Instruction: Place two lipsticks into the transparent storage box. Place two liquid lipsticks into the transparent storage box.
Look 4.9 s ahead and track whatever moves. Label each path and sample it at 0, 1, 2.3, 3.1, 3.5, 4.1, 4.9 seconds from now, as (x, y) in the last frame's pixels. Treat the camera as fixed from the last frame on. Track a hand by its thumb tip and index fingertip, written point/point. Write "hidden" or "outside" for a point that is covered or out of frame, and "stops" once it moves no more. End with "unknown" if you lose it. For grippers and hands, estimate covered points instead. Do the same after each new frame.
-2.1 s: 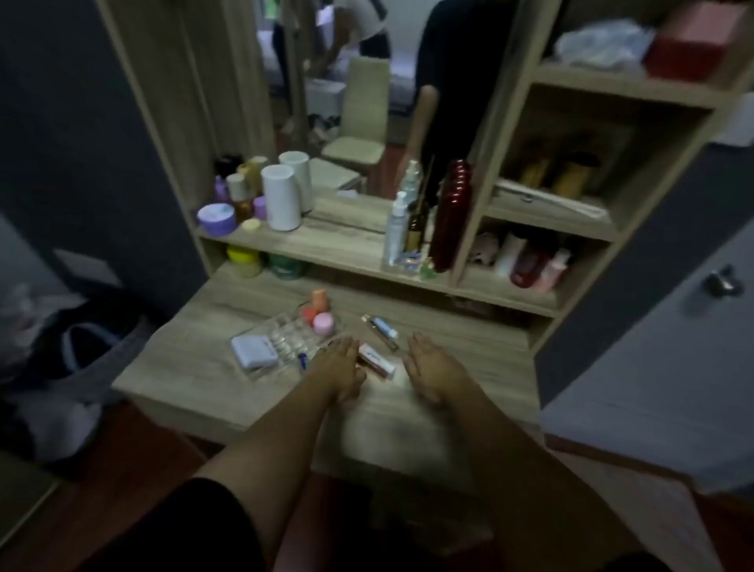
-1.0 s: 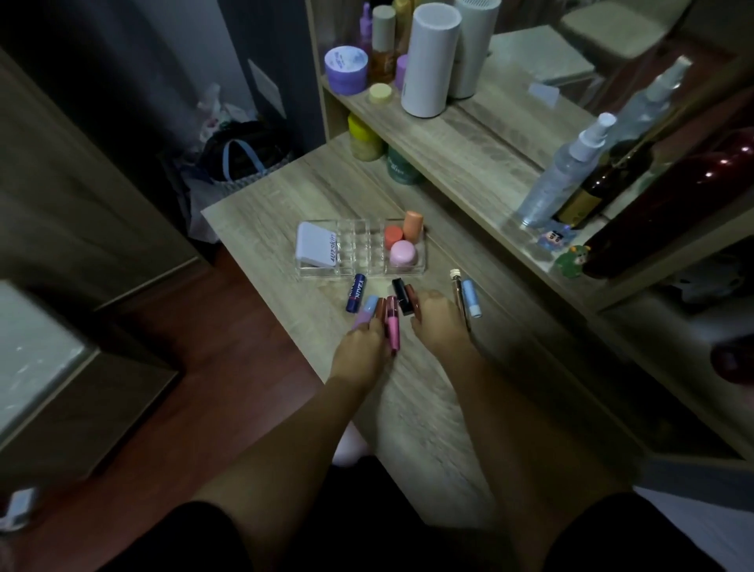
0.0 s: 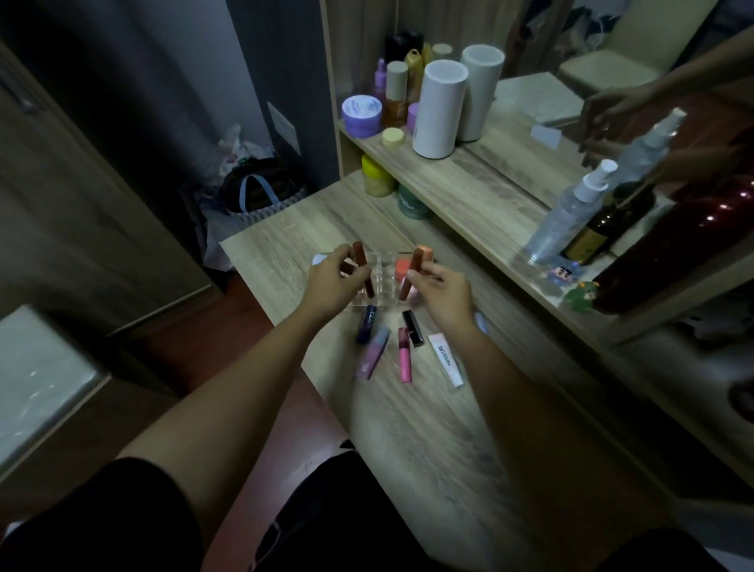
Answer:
slim brown lipstick: (363, 269) (351, 251) (356, 249) stops
slim brown lipstick: (410, 274) (373, 248) stops
purple liquid lipstick with blue cap: (373, 353) (373, 353) (377, 341) (371, 325) (351, 268) stops
gold liquid lipstick with silver cap: hidden hidden (463, 308) (441, 314) (407, 267) (395, 251) (391, 252)
left hand: (365, 267)/(361, 266) (356, 256)/(354, 248) (381, 354)/(369, 348) (369, 328)/(375, 320) (353, 273)/(349, 265) (361, 272)/(354, 264) (360, 277)/(351, 268)
right hand: (410, 272)/(415, 260) (371, 257)/(374, 244) (461, 331)/(458, 318) (436, 310)/(437, 295) (409, 268)/(413, 253) (393, 255)/(397, 240) (391, 258)/(395, 244)

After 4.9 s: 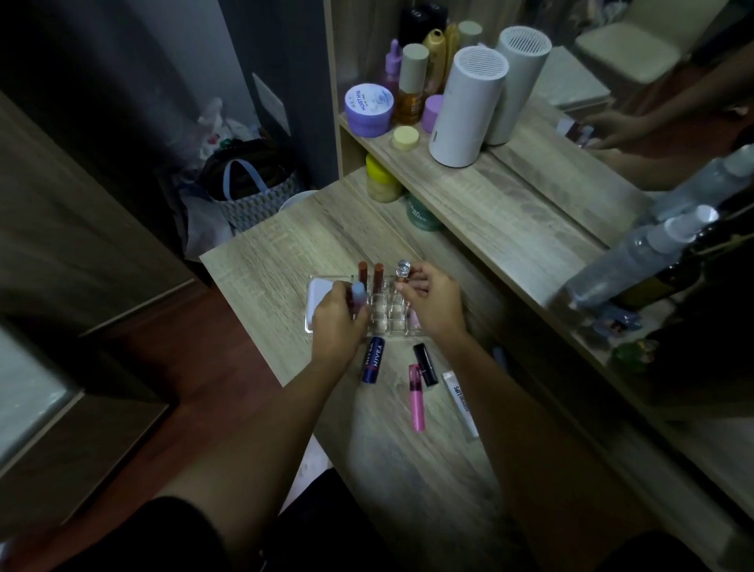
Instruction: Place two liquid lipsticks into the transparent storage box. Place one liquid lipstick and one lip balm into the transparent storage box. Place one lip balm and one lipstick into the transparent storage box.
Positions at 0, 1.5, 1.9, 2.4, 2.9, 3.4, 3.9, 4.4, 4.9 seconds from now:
pink liquid lipstick: (416, 397) (409, 381) (404, 393) (390, 350) (382, 291) (380, 292) stops
white lip balm tube: (461, 403) (461, 403) (462, 405) (441, 351) (411, 302) (399, 307) (401, 302) (398, 295) (398, 295)
dark blue lip balm: (372, 360) (372, 360) (372, 360) (372, 360) (372, 360) (372, 360) (372, 360) (376, 367) (379, 374)
light blue lipstick: (500, 359) (500, 359) (500, 359) (500, 359) (500, 359) (500, 359) (500, 359) (493, 357) (463, 367)
left hand: (365, 306)/(355, 295) (414, 406)/(411, 394) (420, 401)/(402, 388) (398, 346)/(391, 328) (383, 296)/(372, 284) (376, 304)/(371, 291) (378, 304)/(371, 288) (378, 358)/(375, 361) (386, 376)/(374, 357)
right hand: (403, 287)/(407, 269) (468, 390)/(470, 377) (457, 408)/(470, 389) (448, 350)/(454, 336) (420, 302)/(422, 287) (408, 303)/(412, 292) (416, 301)/(418, 286) (487, 359)/(492, 341) (453, 371)/(461, 356)

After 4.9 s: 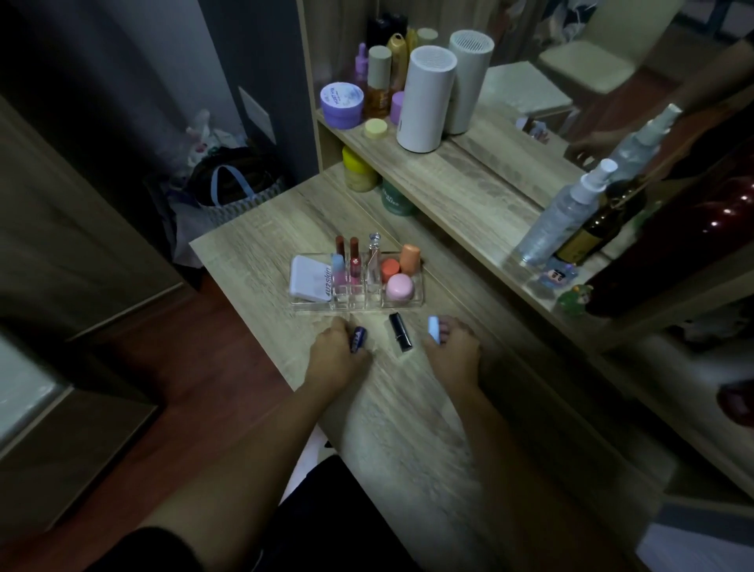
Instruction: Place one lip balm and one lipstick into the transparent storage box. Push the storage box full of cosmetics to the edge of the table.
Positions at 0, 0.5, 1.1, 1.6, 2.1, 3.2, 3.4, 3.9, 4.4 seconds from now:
dark blue lip balm: (357, 339) (330, 279) (338, 289) stops
light blue lipstick: (434, 329) (364, 278) (358, 289) stops
black lipstick: (401, 331) hidden hidden (399, 328) (395, 293) (374, 287) stops
left hand: (364, 340)/(353, 325) (338, 284)/(329, 278) (334, 294)/(335, 283) (351, 328)/(350, 327) (368, 364)/(369, 335) (367, 365)/(369, 333) (367, 364)/(370, 331) (357, 333)/(356, 305) (328, 314)/(295, 289)
right hand: (425, 334)/(432, 322) (361, 289)/(370, 274) (358, 297)/(362, 279) (387, 330)/(399, 317) (394, 301)/(405, 283) (379, 297)/(386, 279) (378, 298)/(385, 278) (399, 311)/(404, 294) (382, 327)/(426, 286)

